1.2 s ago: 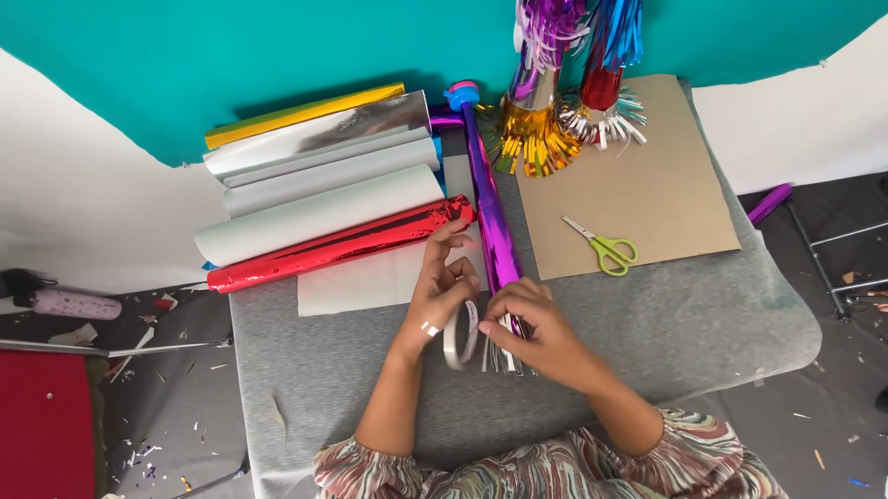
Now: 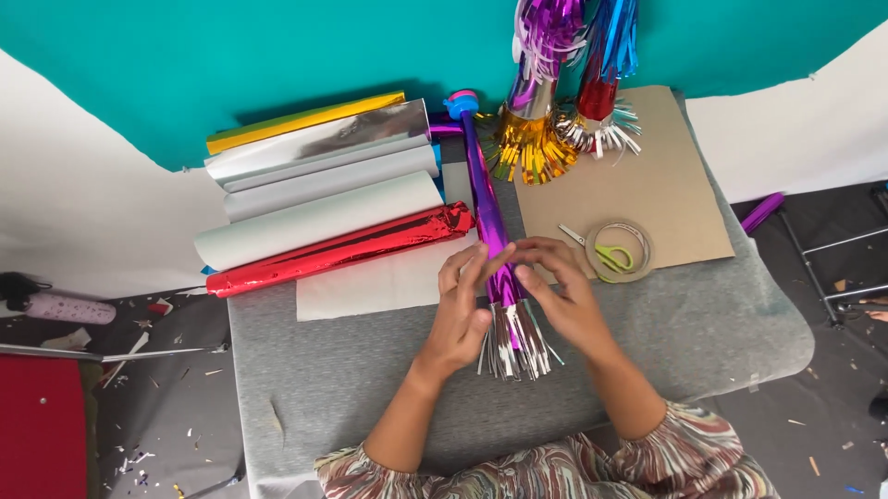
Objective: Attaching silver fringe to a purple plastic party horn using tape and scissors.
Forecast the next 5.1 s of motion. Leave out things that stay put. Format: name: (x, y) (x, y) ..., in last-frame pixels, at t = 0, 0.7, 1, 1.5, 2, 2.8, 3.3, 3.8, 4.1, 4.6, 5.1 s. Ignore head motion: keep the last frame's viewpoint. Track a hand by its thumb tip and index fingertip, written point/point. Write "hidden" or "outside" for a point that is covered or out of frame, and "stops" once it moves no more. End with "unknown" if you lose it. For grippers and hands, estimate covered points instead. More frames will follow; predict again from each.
purple party horn with silver fringe: (491, 236) (496, 233) (476, 220) (438, 226) (424, 226) (424, 225) (432, 226) (443, 223) (445, 213) (491, 281) (425, 251)
left hand: (485, 313)/(489, 244) (519, 265)/(470, 226) (483, 283)/(471, 230) (443, 264)/(456, 233) (417, 260)/(450, 240) (421, 269)/(451, 245) (432, 277)/(463, 247) (440, 272)/(475, 250) (462, 268)/(462, 232) (434, 243)/(419, 226) (354, 249)/(349, 238)
right hand: (516, 270)/(512, 262) (530, 287)/(536, 263) (544, 299)/(537, 301) (508, 313)/(511, 321) (493, 310)/(489, 319) (469, 336)/(475, 330) (471, 342)/(499, 324) (481, 335)/(483, 316) (487, 322)/(493, 285) (541, 322)/(516, 299) (643, 251)/(595, 245)

